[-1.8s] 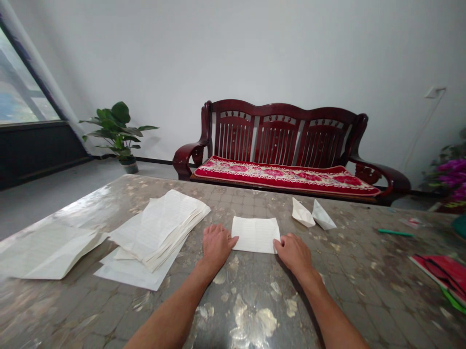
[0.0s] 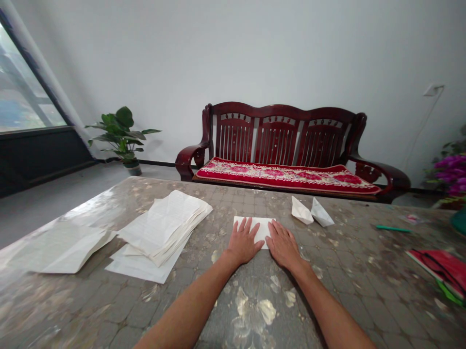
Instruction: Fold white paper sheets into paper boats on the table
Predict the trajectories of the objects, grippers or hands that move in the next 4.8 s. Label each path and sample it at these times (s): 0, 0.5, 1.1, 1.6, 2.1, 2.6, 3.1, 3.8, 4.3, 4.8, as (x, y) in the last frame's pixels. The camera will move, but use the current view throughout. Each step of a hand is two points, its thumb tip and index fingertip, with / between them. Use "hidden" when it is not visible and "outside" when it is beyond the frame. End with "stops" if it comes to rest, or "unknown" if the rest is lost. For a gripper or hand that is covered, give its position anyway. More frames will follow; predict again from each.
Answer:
white folded paper sheet: (257, 232) (257, 232) (256, 231) (257, 232) (255, 233) (253, 232) (254, 229) (248, 227) stops
right hand: (269, 237)/(269, 223) (268, 237)/(269, 223) (263, 230)/(263, 222) (263, 229)/(265, 217) (267, 252)/(261, 231) (274, 253)/(259, 233) (269, 246)/(256, 236) (260, 239)/(263, 246) (261, 235)/(266, 240) (261, 236)/(263, 233)

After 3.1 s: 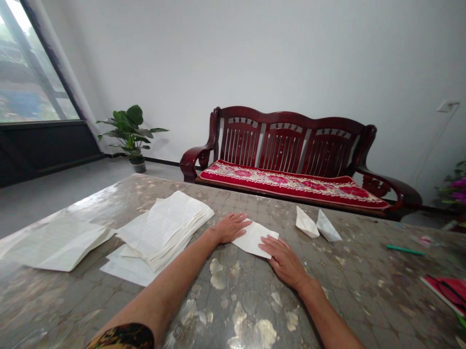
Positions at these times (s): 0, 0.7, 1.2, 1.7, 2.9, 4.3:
left hand: (245, 231)/(251, 223) (243, 255)/(243, 257) (245, 252)/(241, 255) (243, 250)/(243, 253) (245, 259)/(251, 250) (239, 256)/(244, 256)
right hand: (270, 258)/(258, 246) (262, 251)/(264, 257) (263, 246)/(268, 251) (263, 246)/(265, 243) (264, 258)/(263, 239) (268, 253)/(260, 251)

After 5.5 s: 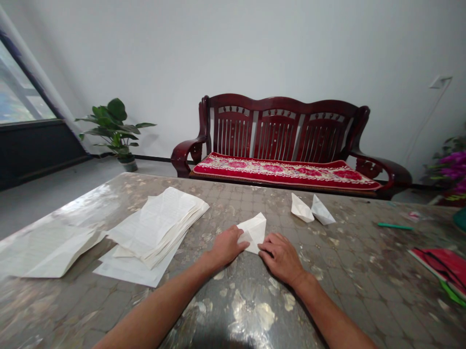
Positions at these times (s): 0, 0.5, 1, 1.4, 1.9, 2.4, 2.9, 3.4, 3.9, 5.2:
left hand: (246, 243)/(243, 240) (242, 239)/(241, 237) (240, 238)/(239, 235) (240, 238)/(242, 234) (242, 237)/(244, 233) (239, 227)/(239, 217) (251, 256)/(252, 238) (253, 262)/(257, 239) (252, 260)/(261, 244) (252, 259)/(255, 238)
right hand: (261, 251)/(259, 252) (262, 250)/(257, 249) (262, 251)/(253, 243) (262, 250)/(252, 239) (264, 251)/(249, 240) (261, 249)/(249, 237) (258, 244)/(250, 233) (262, 235)/(259, 224) (267, 232)/(263, 228) (275, 232)/(272, 222)

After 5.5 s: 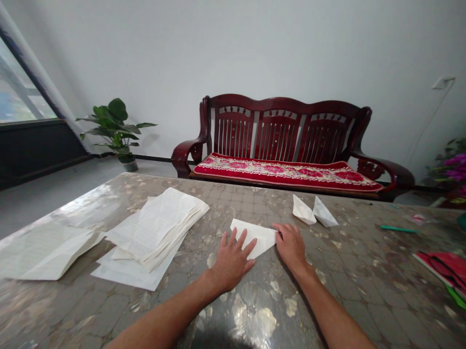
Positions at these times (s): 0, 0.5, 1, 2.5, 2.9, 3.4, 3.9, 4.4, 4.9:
left hand: (253, 261)/(257, 240) (255, 258)/(256, 241) (249, 249)/(254, 242) (245, 248)/(246, 230) (238, 235)/(240, 230) (237, 236)/(238, 220) (241, 237)/(239, 233) (243, 228)/(248, 233) (246, 251)/(251, 248)
right hand: (279, 232)/(272, 225) (279, 234)/(272, 234) (271, 239)/(263, 237) (257, 259)/(257, 237) (268, 243)/(267, 247) (267, 239)/(269, 246) (270, 241)/(267, 224) (277, 235)/(269, 225) (271, 244)/(264, 245)

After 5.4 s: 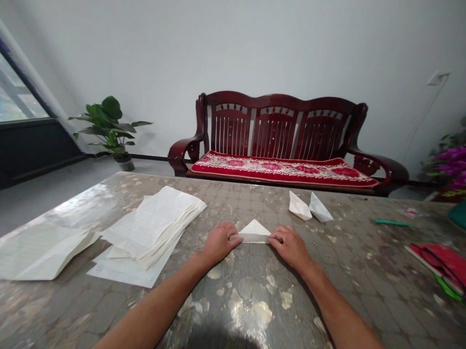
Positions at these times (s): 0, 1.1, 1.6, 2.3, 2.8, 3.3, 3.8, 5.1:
left hand: (240, 238)/(238, 241) (239, 235)/(234, 236) (238, 235)/(235, 236) (238, 238)/(245, 238) (247, 248)/(251, 237) (250, 260)/(257, 244) (250, 260)/(253, 239) (249, 254)/(248, 233)
right hand: (269, 237)/(269, 243) (276, 237)/(280, 242) (276, 236)/(281, 241) (277, 240)/(269, 242) (259, 239)/(266, 233) (263, 236)/(266, 232) (273, 234)/(275, 231) unknown

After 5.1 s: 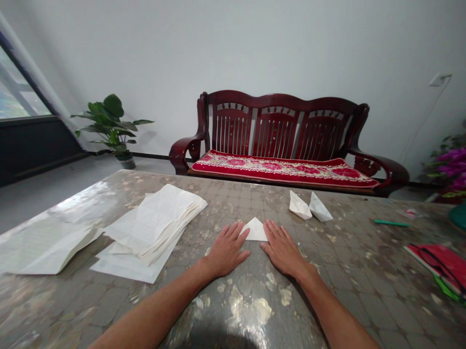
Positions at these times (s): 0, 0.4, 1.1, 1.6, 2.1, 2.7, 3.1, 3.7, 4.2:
left hand: (249, 252)/(249, 231) (249, 249)/(246, 228) (257, 242)/(257, 222) (254, 233)/(257, 218) (255, 234)/(255, 219) (249, 234)/(251, 219) (247, 234)/(250, 219) (243, 230)/(246, 218) (237, 227)/(240, 215)

